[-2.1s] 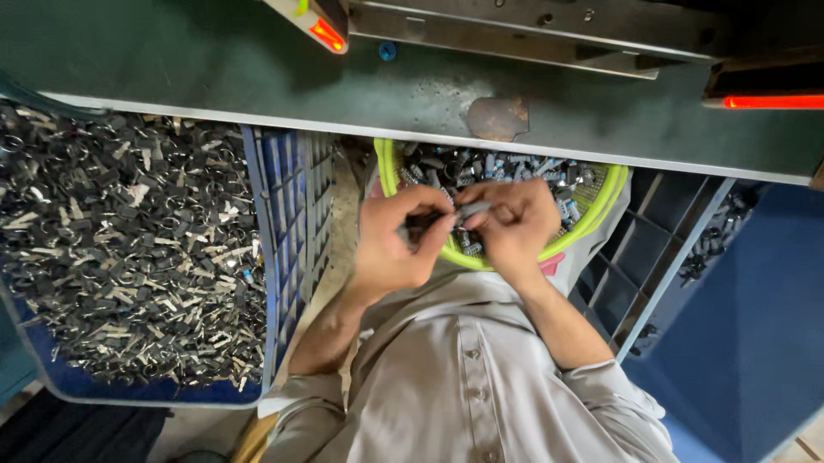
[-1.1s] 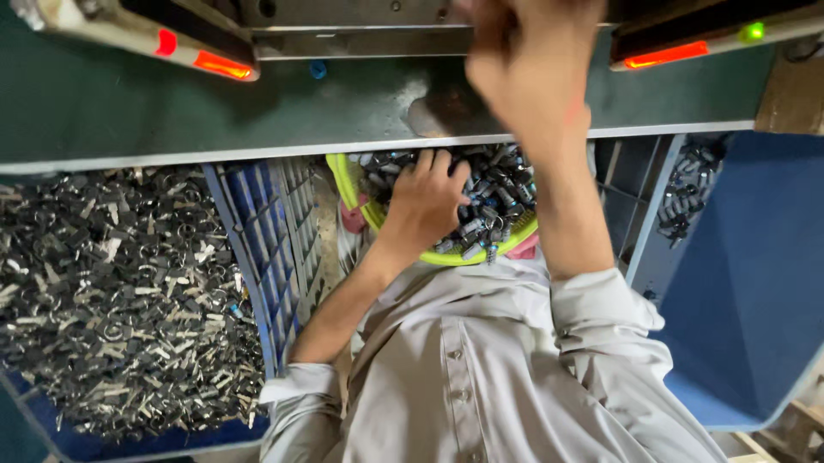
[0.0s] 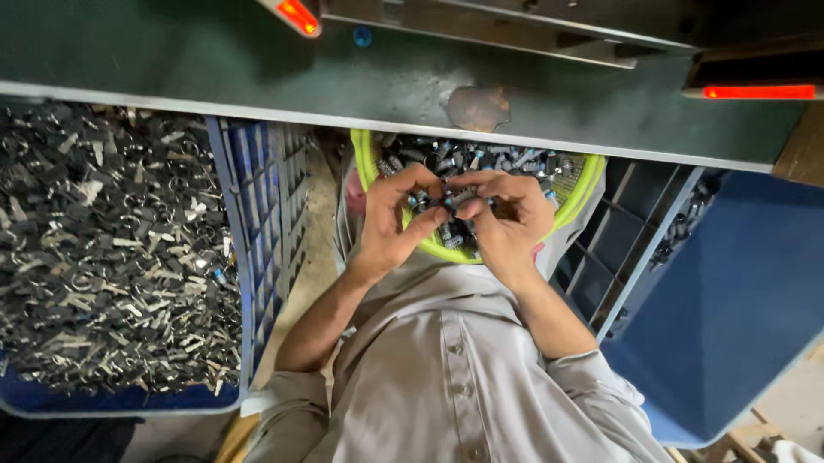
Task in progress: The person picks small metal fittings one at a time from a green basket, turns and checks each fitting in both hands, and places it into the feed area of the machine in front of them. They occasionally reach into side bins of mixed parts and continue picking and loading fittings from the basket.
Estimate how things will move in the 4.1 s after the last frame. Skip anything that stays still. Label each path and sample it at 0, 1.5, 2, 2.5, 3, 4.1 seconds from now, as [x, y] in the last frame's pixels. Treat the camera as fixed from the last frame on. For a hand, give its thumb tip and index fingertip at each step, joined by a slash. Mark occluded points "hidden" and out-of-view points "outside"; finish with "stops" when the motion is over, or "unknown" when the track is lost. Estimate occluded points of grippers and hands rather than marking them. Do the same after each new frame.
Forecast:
small metal lock cylinder: [460, 198] hidden hidden [485, 81] outside hidden
right hand: [478, 194]/[491, 186] [418, 181]/[416, 161] [424, 167]/[424, 145] [502, 91]/[503, 96] outside [482, 173]/[478, 167]

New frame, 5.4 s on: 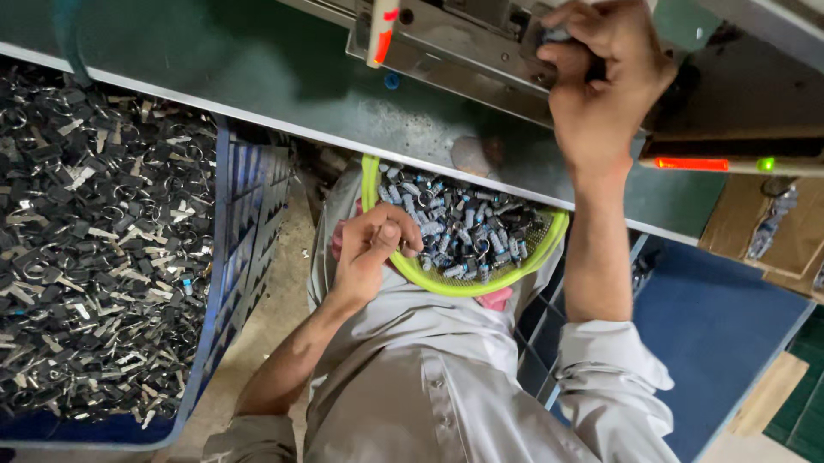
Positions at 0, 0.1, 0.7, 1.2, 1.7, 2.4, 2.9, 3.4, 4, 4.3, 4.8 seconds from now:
small metal lock cylinder: hidden hidden [447, 234] [581, 140] hidden hidden hidden hidden hidden hidden hidden
small metal lock cylinder: hidden hidden hidden hidden hidden hidden hidden [418, 244] [442, 245] [446, 236] hidden
black-headed keys on ring: hidden hidden [404, 244] [369, 262] hidden hidden hidden hidden hidden hidden hidden
left hand: [392, 230]/[411, 240] [393, 233]/[410, 243] [423, 244]/[421, 231] [398, 268]/[395, 256] [443, 224]/[447, 220] [417, 242]/[422, 234] [420, 246]/[431, 244] [401, 239]/[407, 235] [424, 248]/[430, 233] [421, 244]/[440, 229] [389, 254]/[394, 234]
right hand: [580, 38]/[582, 30] [587, 71]/[569, 52] [451, 237]/[476, 225] [604, 130]/[619, 148] [567, 138]/[552, 134] [447, 277]/[454, 245] [448, 235]/[467, 228] unknown

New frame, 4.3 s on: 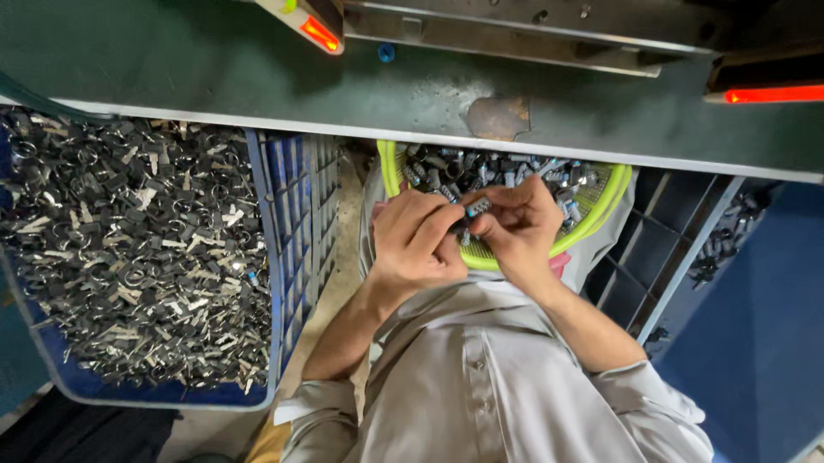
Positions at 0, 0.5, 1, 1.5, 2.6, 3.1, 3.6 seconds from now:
small metal lock cylinder: hidden hidden hidden [489, 222] [560, 166] hidden hidden
small metal lock cylinder: hidden hidden hidden hidden hidden [432, 208] [450, 208]
left hand: [446, 223]/[460, 206] [415, 236]/[417, 214] [490, 221]/[493, 210] [480, 216]/[482, 209] [451, 219]/[456, 213] [439, 218]/[424, 185] [444, 211]/[430, 190]
right hand: [478, 208]/[501, 197] [602, 71]/[603, 70] unknown

